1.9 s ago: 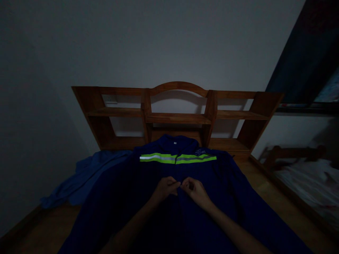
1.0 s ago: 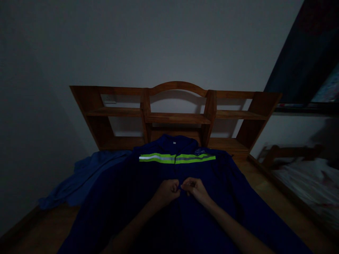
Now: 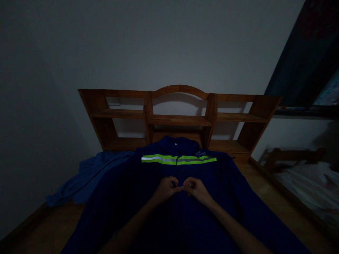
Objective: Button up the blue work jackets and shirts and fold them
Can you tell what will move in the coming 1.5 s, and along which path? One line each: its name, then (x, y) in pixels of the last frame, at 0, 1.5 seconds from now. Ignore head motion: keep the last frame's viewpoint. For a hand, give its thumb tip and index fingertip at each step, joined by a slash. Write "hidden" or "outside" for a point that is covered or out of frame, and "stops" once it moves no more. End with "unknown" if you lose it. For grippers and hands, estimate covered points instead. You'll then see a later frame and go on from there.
left hand: (181, 188)/(179, 187) (149, 183)/(149, 184)
right hand: (183, 187)/(184, 186) (216, 180)/(215, 178)

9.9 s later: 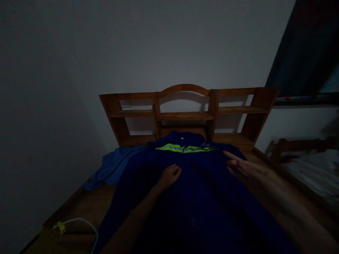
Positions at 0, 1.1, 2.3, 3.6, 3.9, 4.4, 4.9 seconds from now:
left hand: (181, 171)/(181, 175) (189, 187)/(188, 184) (191, 181)/(189, 178) (191, 178)/(188, 178) (190, 179)/(187, 177) (190, 180)/(188, 176) (191, 181)/(190, 176)

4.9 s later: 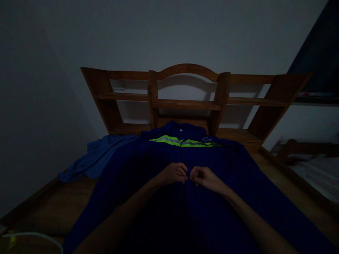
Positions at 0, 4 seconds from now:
left hand: (187, 181)/(187, 174) (193, 185)/(188, 178)

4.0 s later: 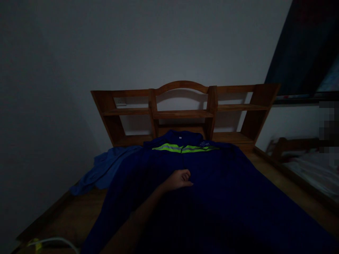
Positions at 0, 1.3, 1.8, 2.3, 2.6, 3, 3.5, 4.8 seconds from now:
dark blue work jacket with reflective stripe: (186, 182) (191, 197) (192, 200) (190, 195) (190, 196) (191, 194) stops
left hand: (195, 186)/(190, 180) (191, 219)/(195, 222) (198, 229)/(203, 228) (195, 227)/(197, 226) (197, 226)/(198, 228) (203, 225)/(202, 221) (199, 227)/(202, 224) (198, 222)/(196, 215)

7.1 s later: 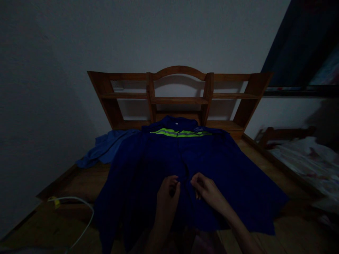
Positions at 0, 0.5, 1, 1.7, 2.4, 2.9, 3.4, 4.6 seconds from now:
dark blue work jacket with reflective stripe: (183, 166) (183, 168) (186, 154) (183, 149) (181, 146) stops
left hand: (179, 184)/(179, 179) (136, 184)/(127, 177) (132, 142)/(129, 138) (185, 166)/(184, 160) (184, 156)/(186, 157) (188, 163)/(190, 158) (189, 158)/(188, 157) (185, 155)/(187, 155)
right hand: (194, 182)/(192, 185) (238, 177)/(245, 168) (249, 139)/(251, 137) (191, 163)/(186, 162) (190, 162)/(184, 160) (197, 152)/(195, 150) (195, 153)/(194, 152) (191, 156)/(190, 156)

